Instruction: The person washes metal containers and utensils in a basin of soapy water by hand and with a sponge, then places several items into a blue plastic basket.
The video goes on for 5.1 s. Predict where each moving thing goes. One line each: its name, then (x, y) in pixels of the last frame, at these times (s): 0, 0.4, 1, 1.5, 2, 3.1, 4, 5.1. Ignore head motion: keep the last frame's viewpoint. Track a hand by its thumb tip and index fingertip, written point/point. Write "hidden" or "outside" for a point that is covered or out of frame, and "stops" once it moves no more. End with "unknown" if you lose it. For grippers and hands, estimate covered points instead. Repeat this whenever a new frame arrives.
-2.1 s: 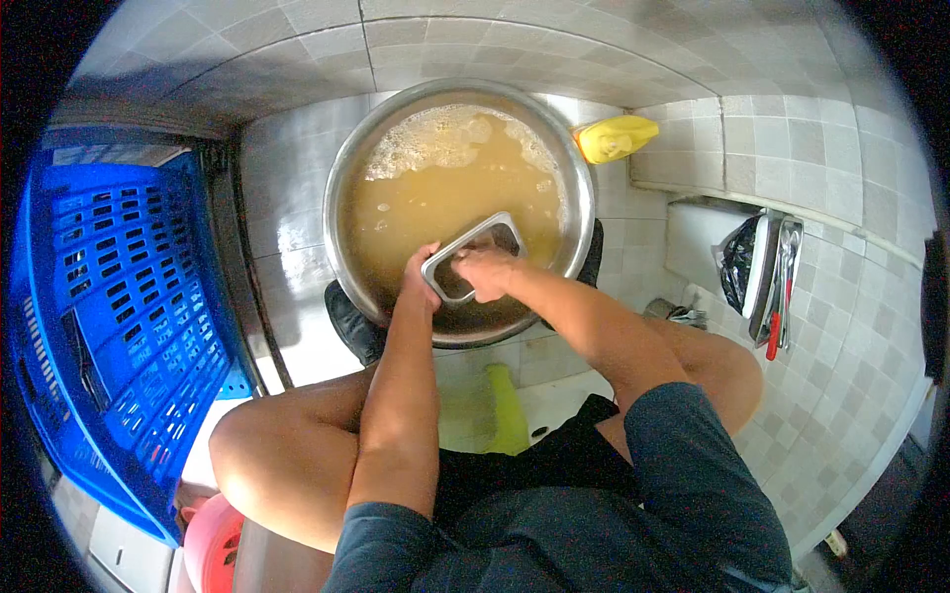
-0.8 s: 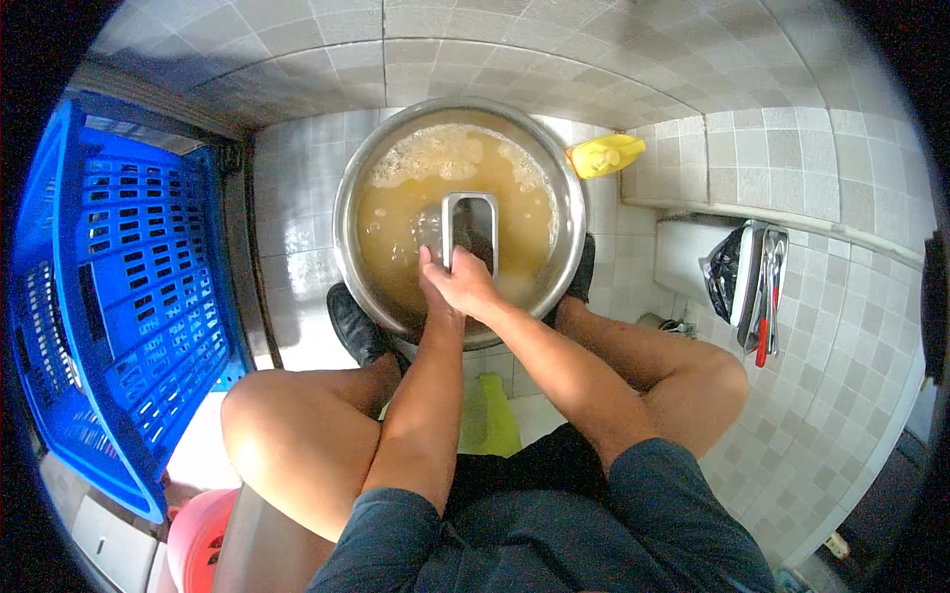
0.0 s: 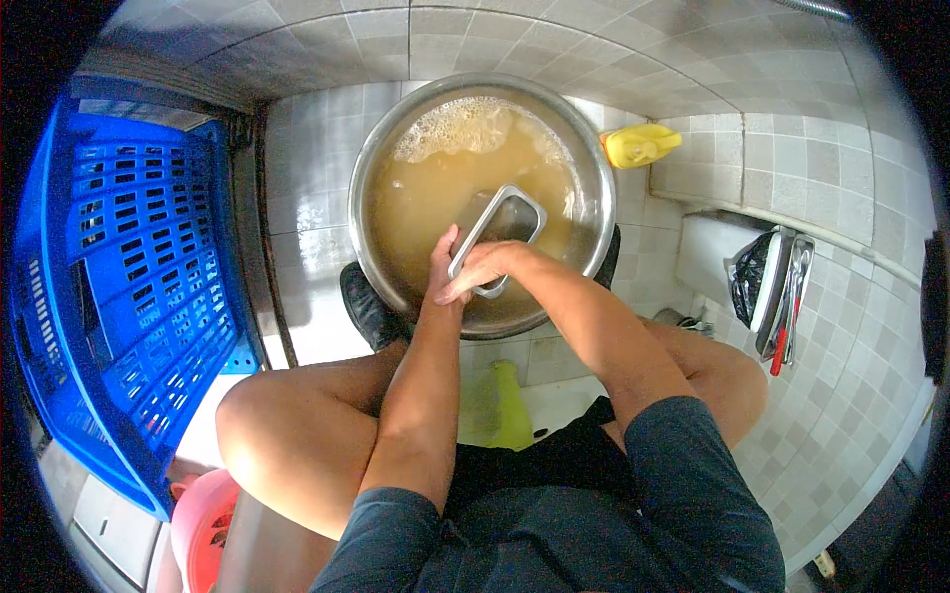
rectangular steel container: (497, 234) (500, 236) (501, 247) (499, 251) (497, 253) (497, 258) (484, 215) (492, 240)
silvery scrubbing sponge: hidden hidden (519, 231) hidden hidden (506, 267) hidden hidden
left hand: (452, 225)/(477, 226) (455, 227)/(474, 228) (462, 223)/(479, 224) (460, 233)/(478, 238) (457, 233)/(477, 239) (456, 234)/(476, 239) (432, 220)/(462, 206) (442, 226)/(461, 225)
right hand: (441, 301)/(461, 286) (444, 305)/(452, 279) (499, 254)/(495, 227) (471, 259)/(469, 255) (470, 279)/(466, 277) (506, 297)/(498, 287) (462, 278)/(479, 262) (484, 283)/(485, 286)

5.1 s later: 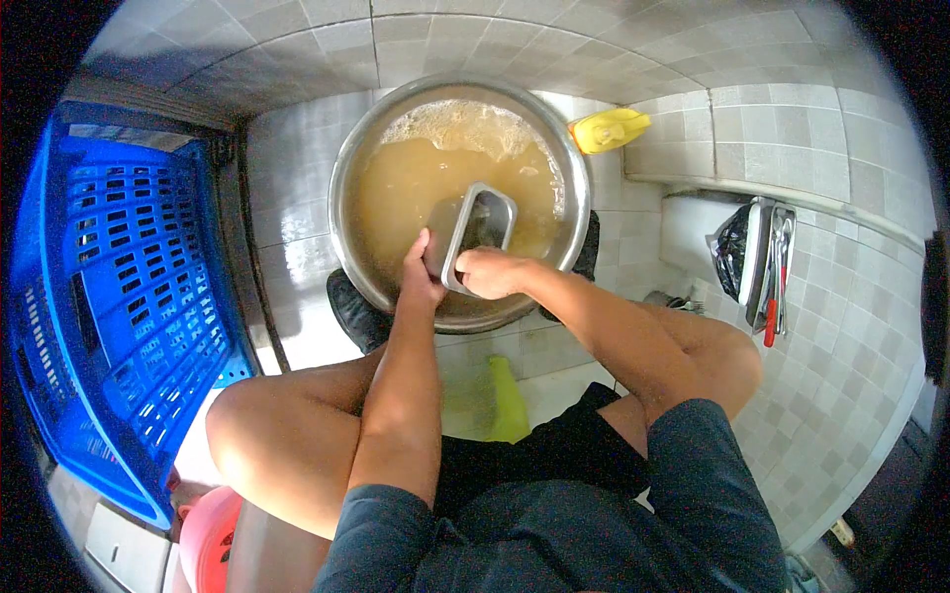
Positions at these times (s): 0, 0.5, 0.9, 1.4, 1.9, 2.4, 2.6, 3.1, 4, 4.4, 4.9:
rectangular steel container: (472, 237) (452, 215) (423, 212) (414, 169) (433, 202) (482, 225) (471, 216) (442, 215) (464, 230) (504, 249) (466, 232)
silvery scrubbing sponge: hidden (502, 269) (504, 267) (491, 241) (490, 232) (491, 246) hidden hidden hidden hidden hidden
left hand: (422, 228)/(440, 225) (409, 222)/(431, 220) (411, 195)/(368, 184) (404, 159)/(340, 133) (404, 195)/(397, 193) (432, 194)/(451, 206) (399, 202)/(440, 201) (393, 199)/(417, 192) (427, 215)/(445, 210) (450, 224)/(470, 219) (425, 227)/(450, 221)
right hand: (466, 279)/(468, 282) (516, 254)/(509, 254) (514, 246)/(504, 247) (500, 227)/(501, 224) (496, 222)/(478, 216) (492, 259)/(490, 254) (457, 246)/(464, 237) (448, 304)/(453, 275) (536, 209)/(488, 205) (492, 234)/(466, 245) (455, 305)/(456, 293)

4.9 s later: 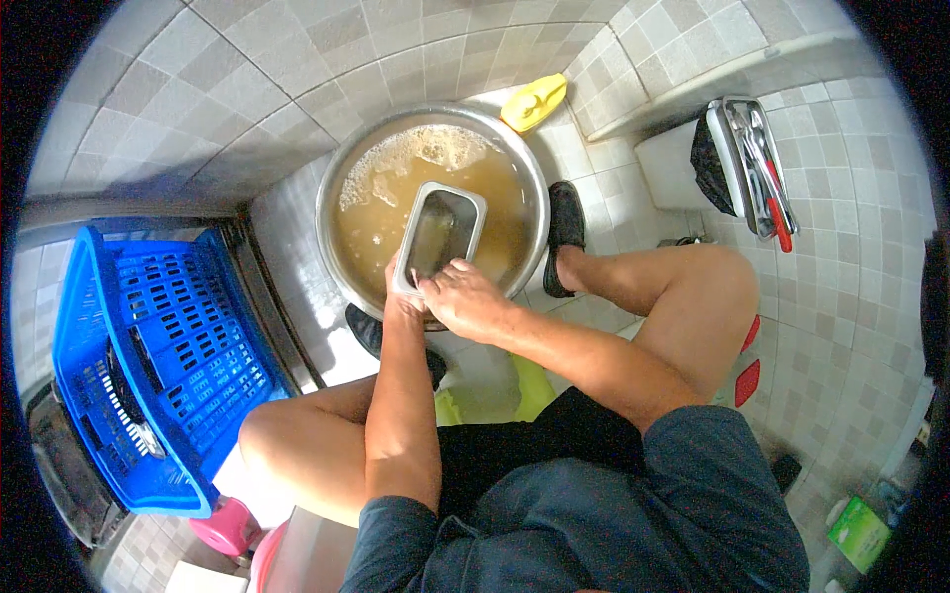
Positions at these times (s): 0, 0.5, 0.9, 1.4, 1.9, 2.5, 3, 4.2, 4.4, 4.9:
rectangular steel container: (441, 237) (455, 219) (436, 239) (463, 245) (422, 234) (439, 257) (413, 243) (417, 229) (406, 230) (452, 259)
silvery scrubbing sponge: hidden hidden hidden hidden hidden hidden hidden (480, 230) (449, 219) (434, 221)
left hand: (405, 244)/(424, 233) (396, 242)/(423, 227) (396, 242)/(426, 226) (396, 225)/(438, 217) (366, 230)/(405, 218) (387, 229)/(429, 233) (372, 230)/(396, 235) (410, 237)/(411, 234) (410, 246)/(402, 236) (444, 262)/(443, 243)
right hand: (433, 296)/(434, 288) (422, 263)/(427, 245) (447, 197)/(440, 211) (423, 281)/(433, 281) (432, 291)/(450, 272) (478, 302)/(472, 292) (450, 268)/(455, 251) (499, 216)/(496, 215) (458, 219)/(452, 214) (428, 238)/(429, 210)

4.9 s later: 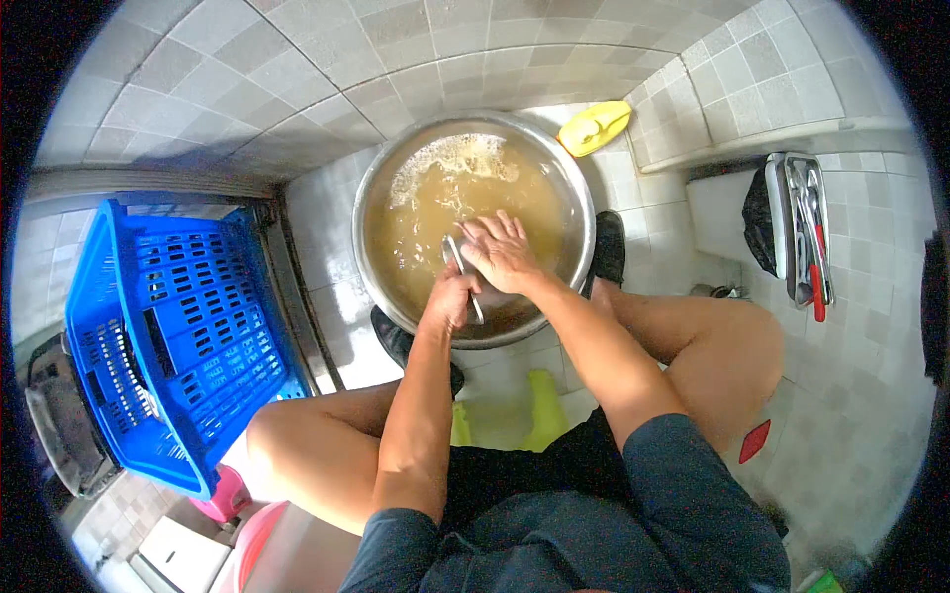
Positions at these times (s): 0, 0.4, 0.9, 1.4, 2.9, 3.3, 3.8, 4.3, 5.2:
rectangular steel container: (482, 279) (474, 278) (496, 271) (456, 232) (483, 300) (480, 299) (495, 307) (421, 253) (470, 219)
silvery scrubbing sponge: (469, 237) hidden hidden hidden (464, 240) (468, 247) (486, 243) (478, 264) (505, 230)
left hand: (474, 282)/(475, 261) (450, 266)/(458, 263) (460, 246)/(475, 252) (421, 238)/(433, 232) (441, 233)/(444, 243) (437, 234)/(451, 252) (467, 241)/(476, 253) (389, 243)/(411, 229) (427, 235)/(455, 222)
right hand: (460, 256)/(464, 225) (446, 252)/(448, 234) (509, 206)/(489, 225) (496, 243)/(493, 231) (470, 238)/(464, 234) (474, 229)/(465, 231) (476, 238)/(473, 240) (477, 234)/(464, 245) (509, 214)/(492, 217)

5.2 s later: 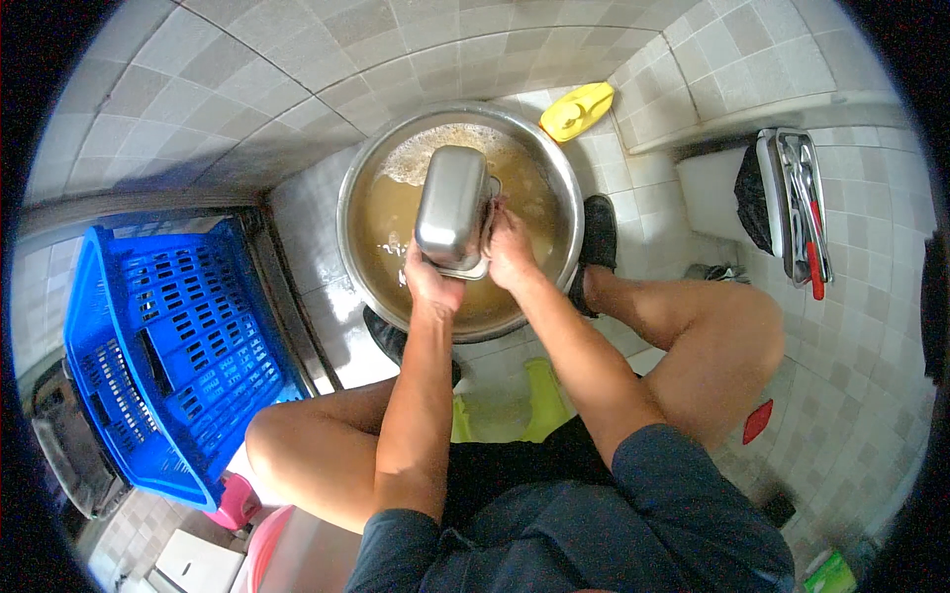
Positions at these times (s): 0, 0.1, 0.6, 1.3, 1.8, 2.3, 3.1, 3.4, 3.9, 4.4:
rectangular steel container: (454, 211) (452, 228) (406, 235) (428, 243) (478, 264) (475, 273) (433, 219) (449, 231) (440, 234) (481, 263)
silvery scrubbing sponge: (491, 219) (483, 217) (465, 273) (489, 225) (471, 225) (447, 226) (468, 244) (488, 179) hidden hidden
left hand: (411, 230)/(440, 214) (407, 222)/(441, 214) (351, 242)/(383, 231) (368, 243)/(402, 230) (402, 228)/(447, 222) (403, 225)/(431, 238) (384, 232)/(409, 222) (401, 229)/(419, 228) (403, 226)/(421, 227) (427, 219)/(451, 235)
right hand: (494, 203)/(478, 207) (482, 204)/(466, 213) (473, 254)/(471, 249) (486, 243)/(490, 231) (436, 273)/(437, 237) (450, 219)/(443, 228) (466, 247)/(478, 223) (496, 193)/(498, 177) (486, 223)/(492, 212) (441, 247)/(444, 225)

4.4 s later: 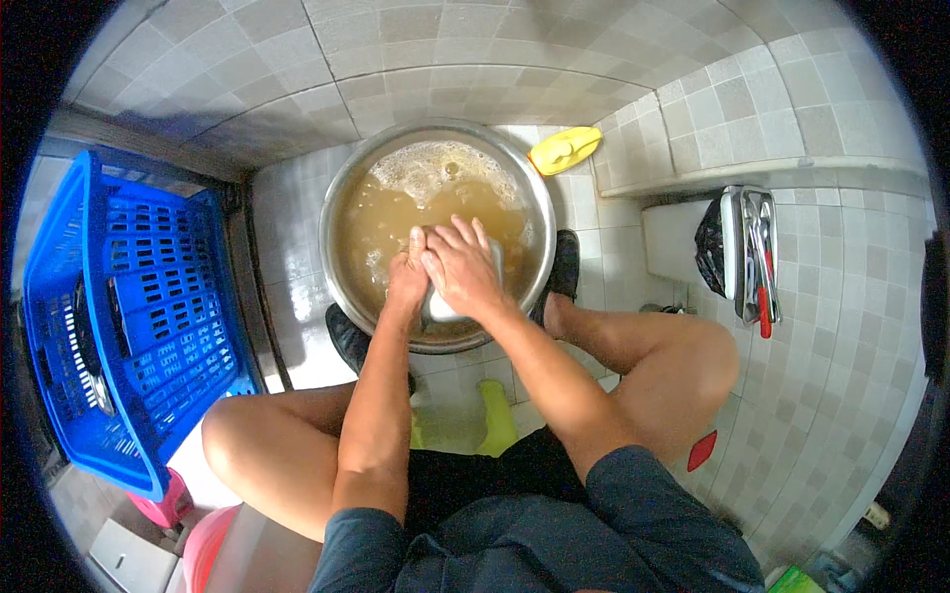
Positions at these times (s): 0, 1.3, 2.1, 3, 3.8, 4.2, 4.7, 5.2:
rectangular steel container: (459, 279) (420, 252) (468, 271) (405, 243) (419, 256) (427, 306) (430, 242) (441, 301)
silvery scrubbing sponge: hidden hidden (437, 240) (424, 288) (470, 279) (457, 262) (483, 245) (468, 274)
left hand: (417, 228)/(433, 248) (365, 235)/(386, 245) (396, 233)/(429, 227) (345, 255)/(375, 253) (359, 249)/(386, 247) (411, 244)/(434, 266) (391, 242)/(405, 237) (406, 241)/(415, 258)
right hand: (429, 255)/(432, 236) (483, 236)/(463, 241) (414, 279)/(424, 245) (399, 317)/(416, 287) (454, 276)/(457, 271) (460, 243)/(463, 251) (487, 228)/(479, 231) (450, 265)/(450, 269)

